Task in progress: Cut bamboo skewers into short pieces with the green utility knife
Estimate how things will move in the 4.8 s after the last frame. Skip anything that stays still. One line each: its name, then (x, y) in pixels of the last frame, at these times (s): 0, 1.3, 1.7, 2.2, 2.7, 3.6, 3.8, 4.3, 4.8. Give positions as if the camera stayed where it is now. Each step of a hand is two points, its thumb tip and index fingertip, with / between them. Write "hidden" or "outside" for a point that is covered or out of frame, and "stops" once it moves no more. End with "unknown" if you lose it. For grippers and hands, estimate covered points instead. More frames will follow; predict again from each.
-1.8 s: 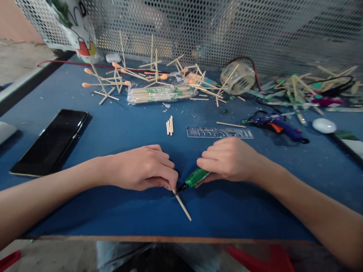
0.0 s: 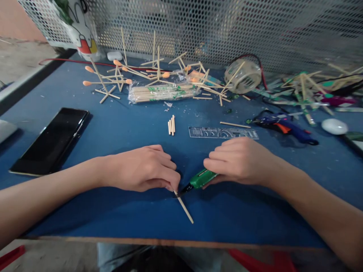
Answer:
green utility knife: (205, 177) (217, 128) stops
bamboo skewer: (181, 202) (184, 195) (191, 189) (190, 200) (191, 197) (191, 194) (188, 188) (188, 186) (187, 184)
left hand: (171, 185)/(172, 194) (174, 181)/(175, 187) (176, 187)/(174, 189) (177, 195)/(168, 199) (178, 197)/(174, 200) (176, 190)/(182, 192) (178, 186)/(181, 186) (183, 186)/(181, 188) (182, 183)/(181, 188)
right hand: (204, 182)/(218, 169) (204, 153)/(204, 139) (199, 194)/(203, 191) (200, 204)/(212, 202) (197, 200)/(206, 199) (195, 198)/(204, 198) (195, 192)/(201, 192) (193, 189)/(197, 190) (193, 188)/(193, 189)

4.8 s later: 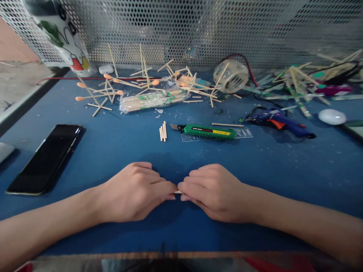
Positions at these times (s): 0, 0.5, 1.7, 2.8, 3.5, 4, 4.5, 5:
green utility knife: (206, 131) (206, 131) (206, 131) (206, 131) (218, 148) (205, 165) (206, 150) (198, 173)
bamboo skewer: (178, 192) (180, 187) outside (189, 176) (176, 203) (176, 205) (176, 210) (176, 209)
left hand: (171, 193)/(172, 197) (172, 192)/(170, 199) outside (180, 178)/(180, 169) (172, 197)/(171, 192) (171, 189)/(172, 190) (173, 195)/(170, 194) (172, 196)/(170, 193)
right hand: (182, 196)/(185, 197) (186, 194)/(188, 197) outside (209, 139)/(206, 120) (206, 160)/(192, 149) (200, 180)/(201, 159) (208, 156)/(195, 147) (192, 188)/(200, 174)

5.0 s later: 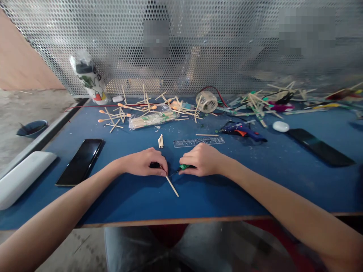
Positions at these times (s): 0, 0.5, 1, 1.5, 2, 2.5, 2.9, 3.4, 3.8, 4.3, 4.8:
green utility knife: (185, 166) (184, 168) (182, 170) (185, 167) (182, 174) (183, 175) (184, 175) (185, 175) (189, 169) stops
bamboo skewer: (170, 183) (171, 184) (171, 183) (172, 182) (176, 180) (177, 180) (177, 180) (177, 180) (176, 177) (175, 179) (171, 190)
left hand: (168, 176)/(167, 177) (167, 174)/(169, 177) (169, 174)/(169, 177) (170, 174)/(170, 176) (173, 172)/(173, 172) (99, 155)/(79, 135) (100, 157)/(75, 150) (131, 165)/(132, 149) (168, 166)/(177, 163) (168, 167)/(168, 168) (164, 174)/(164, 178)
right hand: (180, 173)/(187, 167) (180, 174)/(185, 167) (177, 175)/(184, 169) (181, 174)/(188, 167) (175, 183)/(183, 175) (179, 186)/(185, 177) (180, 187)/(186, 177) (182, 186)/(187, 178) (183, 179)/(186, 172) (182, 178)/(185, 172) (180, 178)/(182, 172)

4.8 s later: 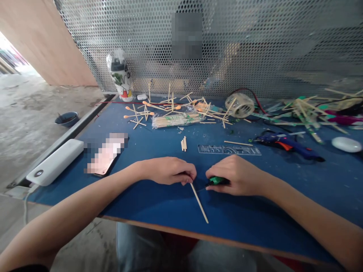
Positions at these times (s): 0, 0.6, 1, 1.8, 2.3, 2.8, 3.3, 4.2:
green utility knife: (217, 181) (214, 188) (215, 186) (215, 184) (215, 184) (214, 184) (214, 185) (211, 190)
left hand: (191, 180)/(191, 184) (193, 185)/(199, 190) (196, 189)/(198, 191) stops

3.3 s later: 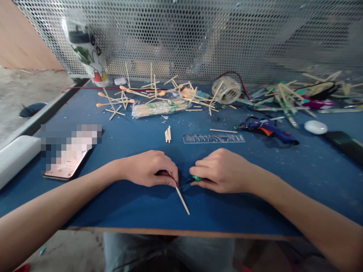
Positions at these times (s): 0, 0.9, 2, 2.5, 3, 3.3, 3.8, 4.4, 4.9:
green utility knife: (198, 178) (194, 184) (192, 184) (198, 178) (197, 181) (197, 178) (198, 180) (198, 179) (202, 177)

